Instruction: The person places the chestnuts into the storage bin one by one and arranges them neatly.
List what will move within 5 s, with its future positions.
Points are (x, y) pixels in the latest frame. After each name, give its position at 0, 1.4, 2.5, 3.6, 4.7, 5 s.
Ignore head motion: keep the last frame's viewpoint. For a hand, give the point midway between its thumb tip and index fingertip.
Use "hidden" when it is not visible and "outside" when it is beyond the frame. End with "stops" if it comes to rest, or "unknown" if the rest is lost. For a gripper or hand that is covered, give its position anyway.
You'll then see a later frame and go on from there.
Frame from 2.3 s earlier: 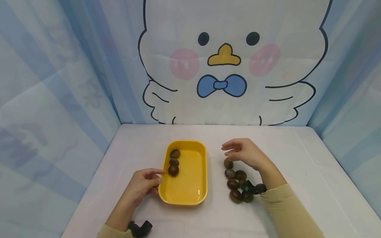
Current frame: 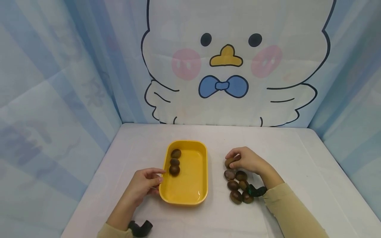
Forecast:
brown chestnut: (230, 163) (198, 157) (176, 169) (172, 175) (171, 181) (171, 181)
right hand: (228, 162) (196, 156) (176, 169) (172, 175) (175, 167) (181, 164)

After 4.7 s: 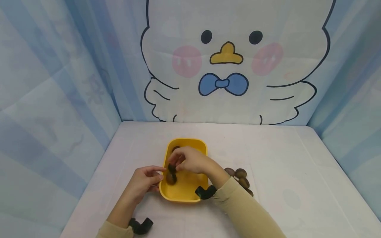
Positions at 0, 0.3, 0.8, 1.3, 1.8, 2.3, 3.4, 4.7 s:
brown chestnut: (240, 173) (240, 173) (240, 173) (240, 173) (240, 173) (240, 173) (240, 174) (236, 165)
right hand: (175, 165) (182, 162) (198, 160) (216, 159) (229, 161) (237, 165) (239, 170) (235, 164)

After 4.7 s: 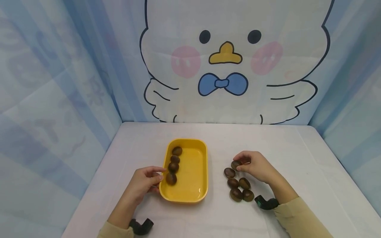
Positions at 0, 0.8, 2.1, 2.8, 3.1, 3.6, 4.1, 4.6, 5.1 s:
brown chestnut: (236, 165) (218, 161) (185, 155) (172, 170) (172, 177) (171, 185) (171, 193) stops
right hand: (235, 164) (218, 159) (185, 154) (173, 169) (173, 176) (172, 185) (171, 193) (172, 188) (174, 182)

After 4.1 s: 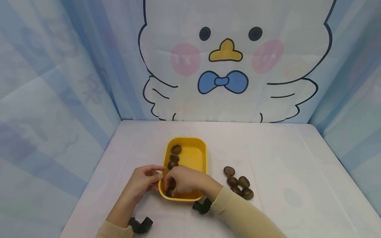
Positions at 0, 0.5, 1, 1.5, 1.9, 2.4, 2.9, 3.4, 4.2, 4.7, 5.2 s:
right hand: (171, 192) (172, 187) (173, 181) (185, 174) (196, 170) (212, 164) (225, 164) (231, 164) (229, 169) (231, 171) (232, 166)

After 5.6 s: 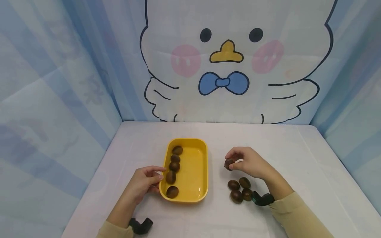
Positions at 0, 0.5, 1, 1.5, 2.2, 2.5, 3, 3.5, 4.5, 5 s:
brown chestnut: (229, 164) (219, 156) (205, 149) (191, 147) (184, 149) (183, 151) (184, 152) (185, 153) stops
right hand: (227, 162) (218, 155) (204, 147) (191, 146) (184, 147) (182, 150) (185, 150) (187, 149) (190, 146) (202, 146)

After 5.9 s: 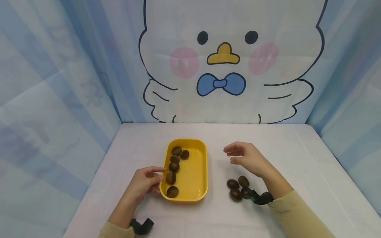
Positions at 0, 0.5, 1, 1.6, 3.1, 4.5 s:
brown chestnut: (243, 181) (243, 181) (243, 181) (243, 181) (206, 153) (185, 157)
right hand: (227, 154) (239, 161) (242, 171) (242, 179) (206, 153) (185, 158)

